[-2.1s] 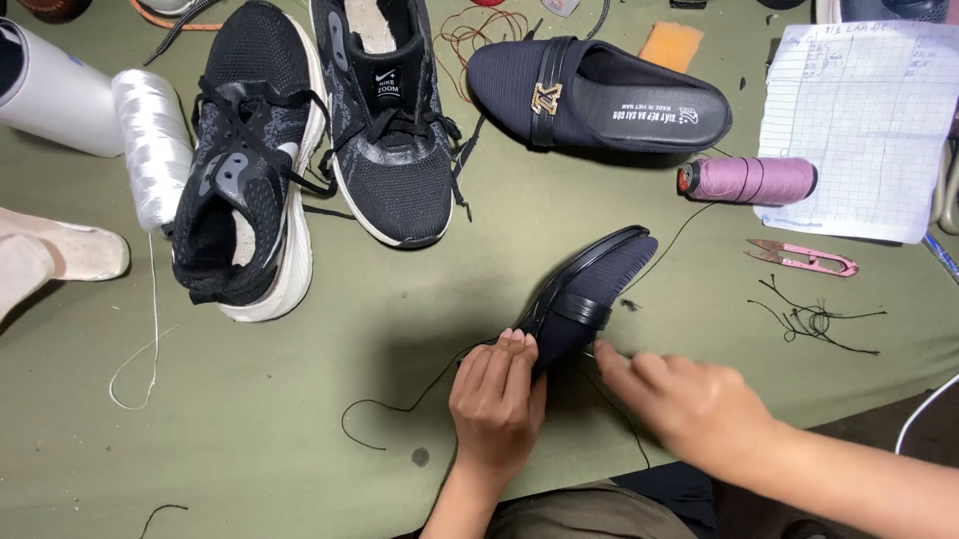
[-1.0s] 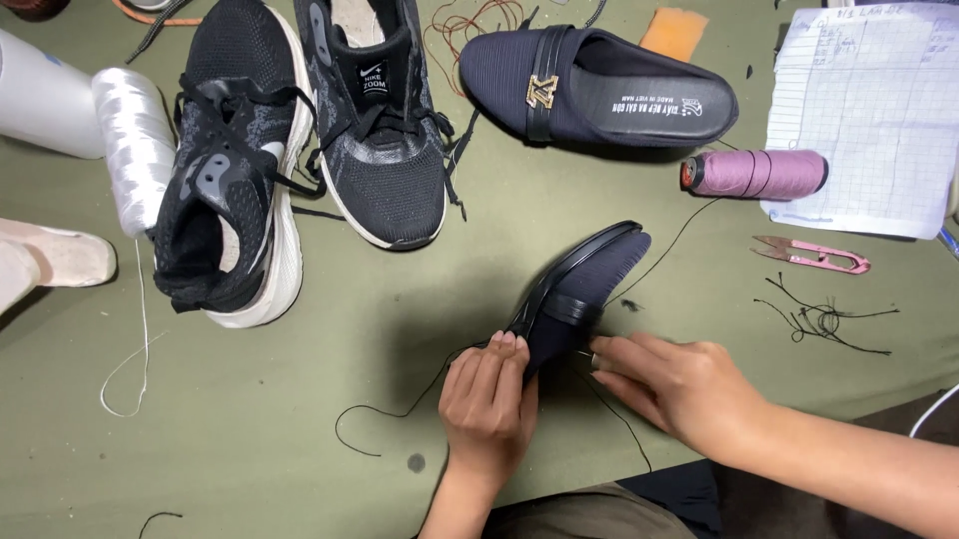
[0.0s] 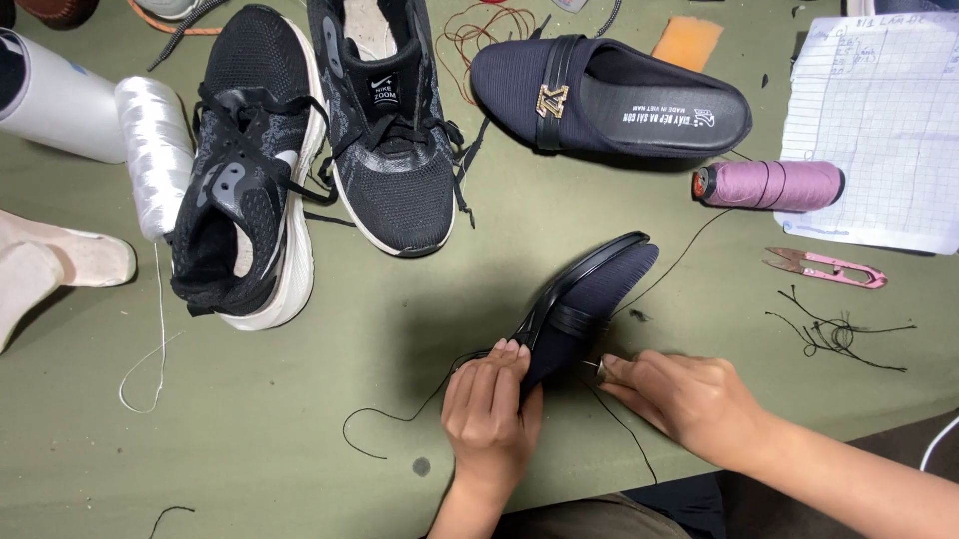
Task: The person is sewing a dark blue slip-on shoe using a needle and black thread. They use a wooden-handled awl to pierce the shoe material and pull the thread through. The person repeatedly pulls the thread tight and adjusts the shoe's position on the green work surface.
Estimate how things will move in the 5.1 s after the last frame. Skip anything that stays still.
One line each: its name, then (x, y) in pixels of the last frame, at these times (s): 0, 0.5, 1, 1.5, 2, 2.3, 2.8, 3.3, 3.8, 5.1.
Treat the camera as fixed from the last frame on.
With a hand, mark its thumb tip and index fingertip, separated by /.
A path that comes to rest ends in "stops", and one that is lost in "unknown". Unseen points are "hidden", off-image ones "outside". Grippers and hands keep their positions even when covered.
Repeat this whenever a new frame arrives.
wooden-handled awl: (605, 370) (607, 370) (604, 376) (603, 359) (605, 357) (604, 360) (601, 363) (594, 369) (595, 357) (587, 359)
right hand: (607, 386)/(623, 376) (615, 370)/(632, 384) (618, 384)/(613, 383) (607, 371)/(614, 358) (617, 359)/(622, 357) (606, 379)/(610, 354) (611, 353)/(636, 385) (601, 362)/(633, 400) (604, 349)/(621, 368) (583, 361)/(599, 362)

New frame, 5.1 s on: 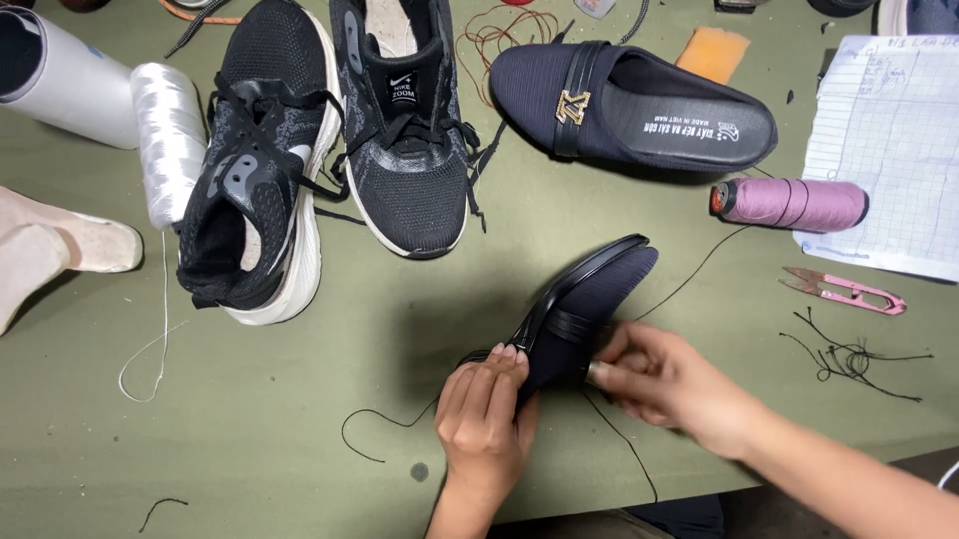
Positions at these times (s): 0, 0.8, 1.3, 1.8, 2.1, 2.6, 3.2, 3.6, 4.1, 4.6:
dark blue slip-on shoe: (574, 316) (578, 342) (584, 343) (591, 347) stops
wooden-handled awl: (595, 373) (612, 410) (615, 417) (606, 411) stops
left hand: (528, 372)/(524, 367) (525, 374)/(530, 373) (536, 386)/(534, 375) (536, 386)/(535, 376) (549, 401)/(535, 371) (522, 358)/(526, 366) (512, 367)/(521, 365) (510, 365)/(512, 381) (500, 350)/(502, 375) (519, 370)/(513, 388)
right hand: (591, 375)/(607, 376) (610, 429)/(631, 418) (610, 437)/(634, 423) (602, 431)/(612, 414) (603, 427)/(616, 412) (603, 436)/(615, 407) (611, 427)/(622, 411) (611, 422)/(612, 417) (603, 422)/(613, 412) (605, 422)/(618, 406)

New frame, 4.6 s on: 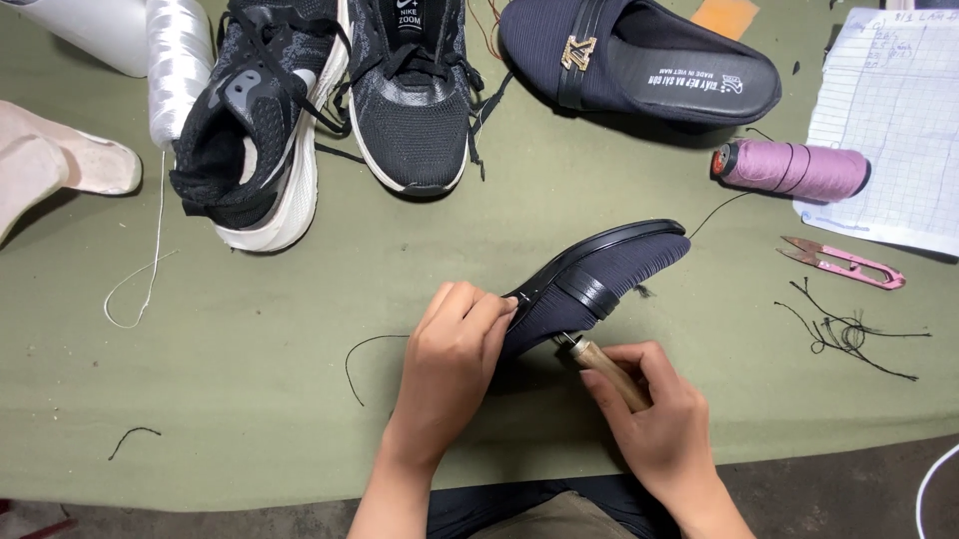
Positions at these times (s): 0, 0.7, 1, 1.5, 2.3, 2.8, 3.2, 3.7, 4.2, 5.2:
dark blue slip-on shoe: (577, 292) (584, 301) (578, 307) (550, 277) (553, 273) (554, 276) (555, 276) (558, 282) (560, 284) (555, 268)
wooden-handled awl: (598, 364) (597, 373) (580, 366) (552, 337) (546, 336) (552, 344) (558, 346) (566, 350) (578, 343) (685, 349)
black sewing thread: (385, 335) (409, 331) (405, 329) (394, 305) (400, 294) (398, 291) (396, 292) (398, 293) (400, 296) (388, 302)
left hand: (506, 305)/(500, 324) (550, 339)/(531, 322) (517, 336)/(523, 327) (494, 293)/(499, 296) (489, 284)/(506, 286) (497, 282)/(505, 291) (498, 280)/(504, 293) (493, 288)/(511, 290) (495, 289)/(511, 296) (500, 286)/(493, 289)
right hand: (592, 377)/(606, 364) (588, 383)/(597, 363) (594, 365)/(567, 381) (552, 345)/(555, 353) (558, 328)/(537, 366) (555, 343)/(545, 372) (556, 352)/(554, 380) (558, 364)/(563, 364) (573, 361)/(604, 369) (680, 365)/(682, 338)

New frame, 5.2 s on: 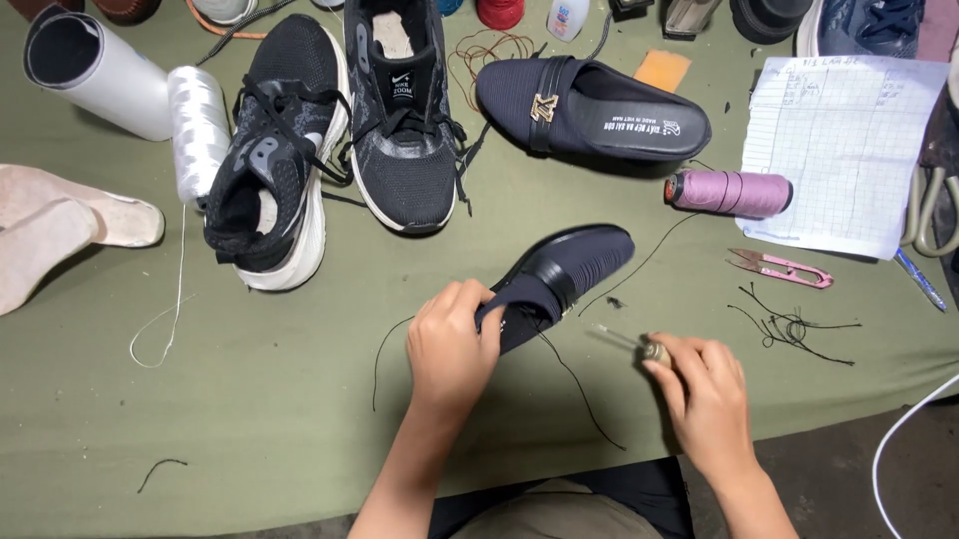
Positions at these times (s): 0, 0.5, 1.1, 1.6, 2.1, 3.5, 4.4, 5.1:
dark blue slip-on shoe: (536, 289) (527, 311) (524, 299) (525, 301) (522, 300) (520, 300) (520, 300) (513, 309)
wooden-handled awl: (653, 352) (681, 356) stops
black sewing thread: (394, 328) (392, 333) (362, 326) (371, 324) (372, 324) (373, 326) (372, 326) (509, 354)
left hand: (490, 307)/(484, 311) (499, 304)/(480, 307) (495, 302)/(485, 302) (499, 299)/(497, 297) (496, 301)/(498, 301) (494, 295)/(492, 296) (486, 301)/(496, 299) (455, 280)/(467, 278)
right hand: (650, 366)/(651, 342) (537, 356)/(541, 324) (532, 318)/(540, 328) (529, 291)/(529, 293) (522, 299)/(520, 289) (515, 293)/(518, 301) (520, 297)/(518, 293) (516, 410)/(536, 414)

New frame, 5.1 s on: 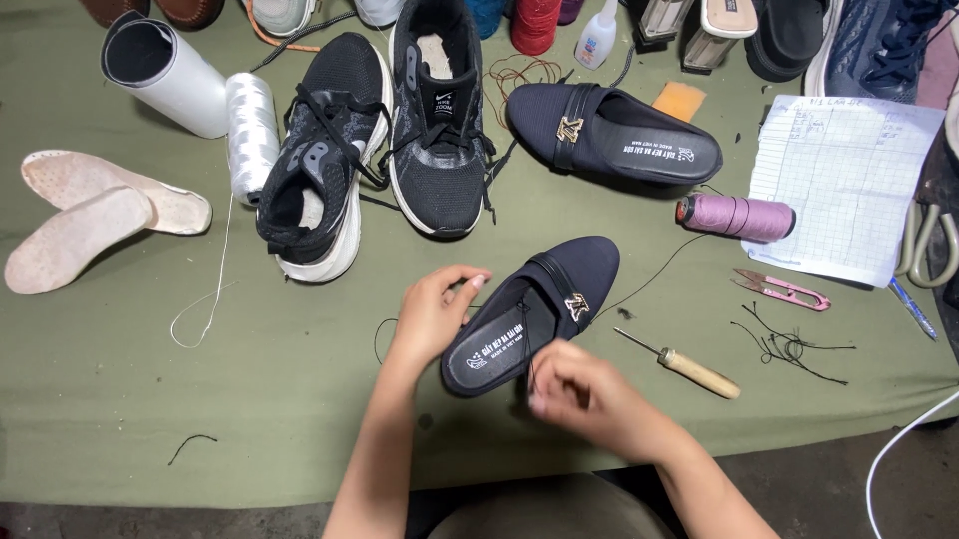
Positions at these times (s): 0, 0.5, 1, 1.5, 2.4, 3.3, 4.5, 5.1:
dark blue slip-on shoe: (530, 313) (535, 318) (574, 331) (543, 318) (546, 323) (514, 318) (543, 317) (543, 313)
black sewing thread: (527, 352) (529, 378) (458, 338) (446, 336) (474, 365) (387, 384) (425, 378) (424, 376)
left hand: (478, 282)/(489, 282) (495, 299)/(507, 313) (529, 350)/(544, 340) (504, 346)/(509, 329) (521, 441)/(520, 429) (469, 338)/(473, 351) (505, 351)/(524, 354) (506, 348)/(520, 356)
right hand: (531, 403)/(550, 408) (565, 373)/(556, 362) (553, 378)/(561, 373) (557, 362)/(547, 377) (554, 366)/(566, 393) (503, 391)/(493, 383) (597, 345)/(590, 357) (588, 336)/(583, 352)

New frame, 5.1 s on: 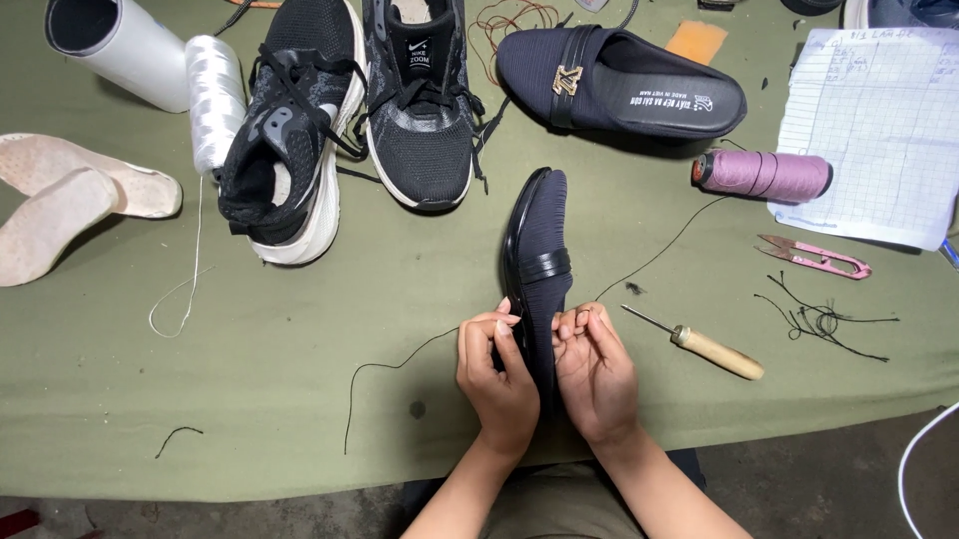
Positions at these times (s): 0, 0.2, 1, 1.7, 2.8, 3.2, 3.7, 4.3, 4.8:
right hand: (591, 312)/(585, 329) (592, 311)/(584, 326) (593, 310)/(586, 325) (600, 308)/(580, 310) (535, 307)/(561, 315) (550, 303)/(554, 303) (551, 302)/(550, 294) (536, 315)/(561, 313) (538, 311)/(562, 288)

